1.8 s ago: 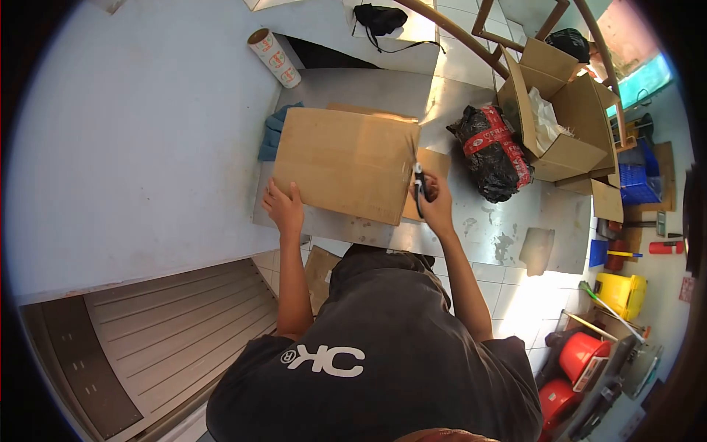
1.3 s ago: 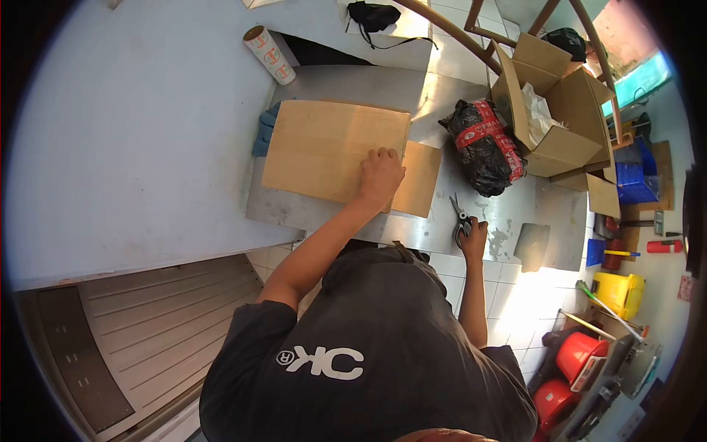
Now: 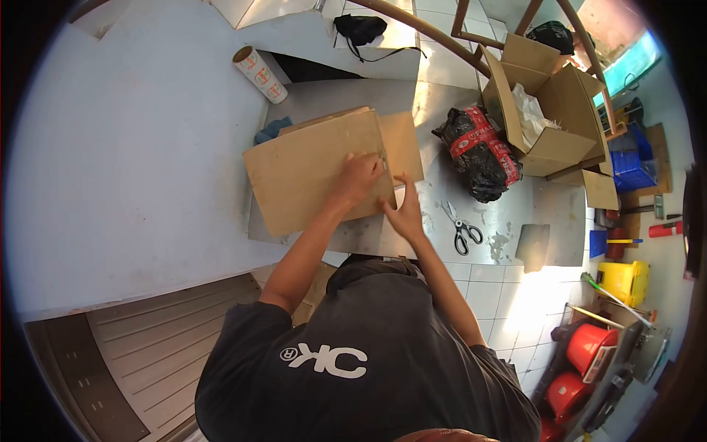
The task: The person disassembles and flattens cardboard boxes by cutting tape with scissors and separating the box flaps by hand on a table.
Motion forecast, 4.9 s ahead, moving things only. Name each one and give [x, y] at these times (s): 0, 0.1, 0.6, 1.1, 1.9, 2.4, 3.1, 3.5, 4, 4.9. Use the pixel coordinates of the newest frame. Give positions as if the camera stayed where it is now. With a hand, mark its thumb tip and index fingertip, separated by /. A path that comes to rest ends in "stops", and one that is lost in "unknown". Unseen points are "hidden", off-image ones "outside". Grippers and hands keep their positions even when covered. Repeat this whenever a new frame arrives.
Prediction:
brown cardboard box: [326, 169] [330, 171] [337, 181] [333, 182] [333, 181] [333, 181] [333, 181] [332, 179] [316, 184] [313, 185]
strip of clear packing tape: hidden hidden hidden hidden hidden hidden [362, 188] [348, 186] [332, 185] [269, 183]
left hand: [379, 165]/[372, 169] [388, 169]/[380, 173] [387, 183]/[378, 187] [393, 192]/[383, 189] [387, 191]/[385, 188] [386, 189]/[384, 186] [354, 180]/[350, 182] [376, 181]/[369, 182] [320, 188]/[317, 185] [242, 179]/[250, 181]
right hand: [385, 194]/[401, 176] [390, 172]/[404, 155] [400, 179]/[406, 170] [395, 168]/[403, 161] [391, 185]/[402, 172] [391, 184]/[392, 186] [390, 187]/[395, 189] [379, 183]/[399, 185] [364, 181]/[380, 183] [396, 189]/[404, 186]

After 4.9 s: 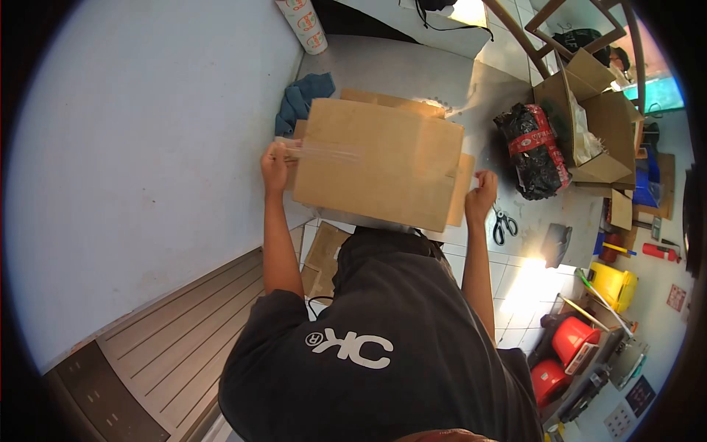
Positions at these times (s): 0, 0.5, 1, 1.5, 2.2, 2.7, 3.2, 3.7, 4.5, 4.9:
brown cardboard box: [379, 161] [450, 181] [457, 181] [462, 177] [475, 175] [474, 190] stops
strip of clear packing tape: [318, 151] [409, 176] [296, 182] [381, 151] hidden hidden hidden hidden hidden hidden
left hand: [284, 143]/[293, 147] [372, 161]/[382, 167] [273, 161]/[277, 173] [384, 165]/[373, 164] [503, 169]/[506, 140] [505, 165]/[492, 138] [505, 172]/[494, 142] [510, 209]/[503, 142] [450, 178]/[477, 155] [434, 128]/[430, 113]
right hand: [467, 179]/[476, 178] [468, 154]/[479, 141] [477, 154]/[487, 141] [483, 151]/[490, 139] [526, 202]/[533, 193] [525, 195]/[532, 195] [526, 197]/[527, 207] [532, 190]/[527, 200] [521, 195]/[521, 203] [502, 195]/[511, 192]

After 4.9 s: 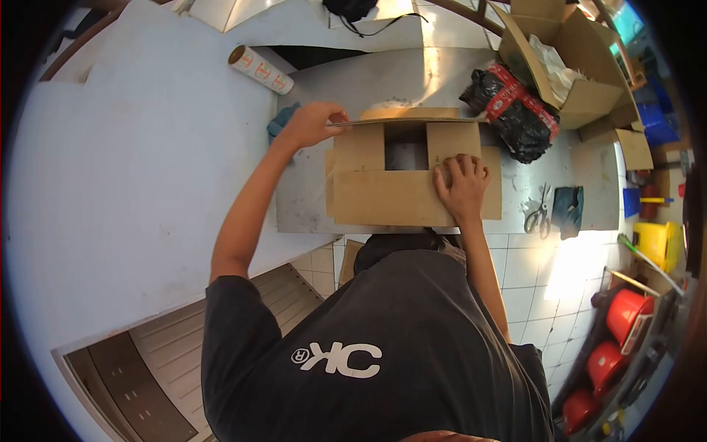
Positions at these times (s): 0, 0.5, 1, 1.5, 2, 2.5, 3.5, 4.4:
brown cardboard box: [407, 171] [402, 159] [425, 171] [419, 167] [417, 160] [416, 171] [404, 176] [415, 168]
left hand: [346, 129]/[343, 117] [358, 100]/[338, 97] [382, 107]/[359, 116] [377, 100]/[364, 108] [370, 89]/[362, 94] [379, 137]/[351, 128] [319, 189]/[318, 194] [345, 115]/[369, 120]
right hand: [442, 167]/[454, 162] [418, 180]/[436, 171] [376, 181]/[398, 175] [362, 199]/[386, 184] [357, 207]/[378, 197] [415, 226]/[424, 221] [503, 200]/[508, 204] [498, 107]/[466, 116]

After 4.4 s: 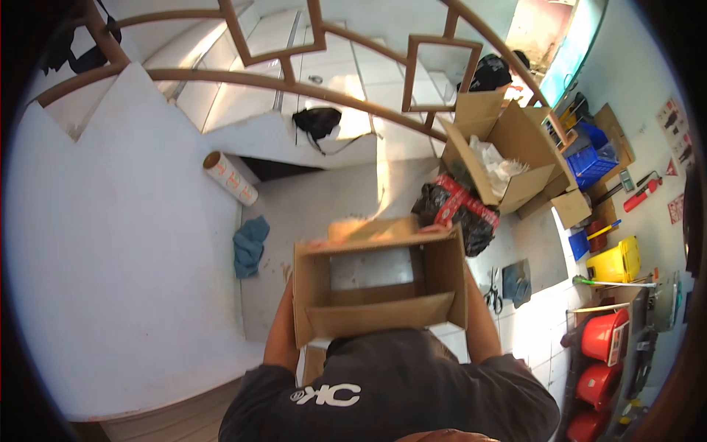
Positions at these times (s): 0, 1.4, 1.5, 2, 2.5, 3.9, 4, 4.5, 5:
brown cardboard box: [379, 282] [400, 302] [402, 307] [378, 304] [313, 228] [343, 221] [344, 221] stops
brown cardboard box: [497, 155] [497, 155] [497, 155] [497, 155] [497, 155] [497, 155] [497, 155] [501, 155] [510, 160]
crumpled white sack: [495, 166] [495, 166] [495, 166] [495, 166] [495, 166] [495, 166] [495, 166] [495, 166] [524, 161]
left hand: [316, 238]/[337, 242] [379, 306]/[388, 303] [382, 323]/[394, 315] [299, 336]/[301, 328] [215, 269]/[211, 268] [346, 244]/[332, 224] [345, 242]/[332, 223] [361, 327]/[360, 319] [393, 301]/[395, 294]
right hand: [446, 218]/[419, 229] [480, 308]/[468, 304] [520, 268]/[511, 266] [457, 284]/[460, 267] [400, 186]/[408, 166] [363, 240]/[363, 225] [363, 235]/[362, 226] [527, 186]/[537, 173] [557, 184]/[564, 186]

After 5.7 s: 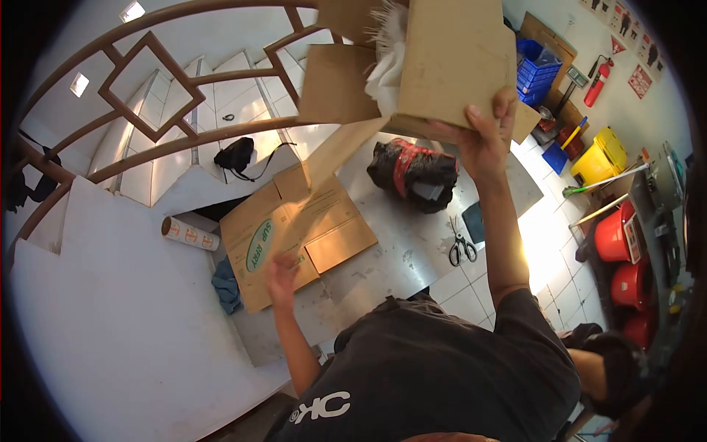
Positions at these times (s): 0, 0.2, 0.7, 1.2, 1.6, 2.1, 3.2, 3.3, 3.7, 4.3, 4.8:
black-handled scissors: [460, 243] [460, 243] [460, 243] [460, 243] [460, 243] [460, 243] [451, 242] [445, 246] [431, 277] [411, 293] [405, 290]
brown cardboard box: [403, 77] [352, 145] [301, 271] [305, 269] [303, 281] [303, 260] [348, 234] [348, 230] [344, 228] [366, 218] [369, 214]
crumpled white sack: [388, 64] [347, 118] [310, 265] [305, 266] [291, 182] [383, 108] [385, 117] stops
left hand: [271, 263]/[281, 252] [230, 266]/[245, 248] [242, 321]/[243, 316] [253, 335]/[254, 330] [247, 336]/[248, 330] [237, 333]/[238, 328] [361, 319]/[370, 294] [361, 315]/[365, 294] [332, 253]/[335, 237] [369, 230]/[360, 211] [320, 182]/[307, 177]
right hand: [473, 107]/[495, 104] [477, 151]/[488, 140] [377, 223]/[372, 212] [318, 275]/[295, 260] [316, 178]/[305, 136] [399, 123]/[402, 100] [449, 259]/[458, 242] [446, 261]/[452, 245] [438, 278]/[419, 279] [421, 289]/[401, 295] [418, 285]/[395, 292]

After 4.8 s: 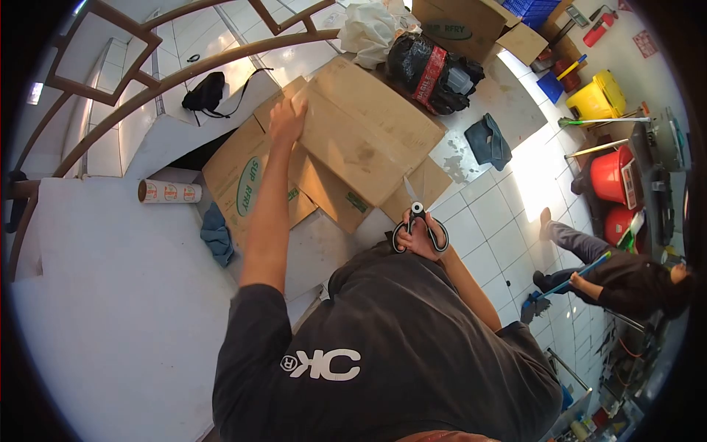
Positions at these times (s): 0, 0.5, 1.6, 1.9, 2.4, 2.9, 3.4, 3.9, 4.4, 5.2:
black-handled scissors: [418, 218] [441, 204] [459, 100] [453, 166] [444, 140] stops
brown cardboard box: [362, 135] [346, 166] [339, 167] [335, 158] [337, 162] [334, 162] [333, 163] [335, 159] stops
left hand: [306, 103]/[290, 100] [293, 172]/[272, 159] [381, 116]/[379, 113] [352, 132]/[353, 119] [376, 181]/[370, 160] [380, 180]/[367, 151] [381, 180]/[366, 153] [384, 175]/[369, 150] [380, 175]/[364, 149] [385, 162]/[369, 146]
right hand: [433, 211]/[407, 221] [440, 211]/[432, 210] [460, 121]/[466, 103] [451, 175]/[460, 161] [416, 146]/[420, 159] [404, 147]/[411, 156] [392, 152]/[398, 153] [402, 146]/[416, 153] [392, 139]/[404, 151] [399, 131]/[407, 143]

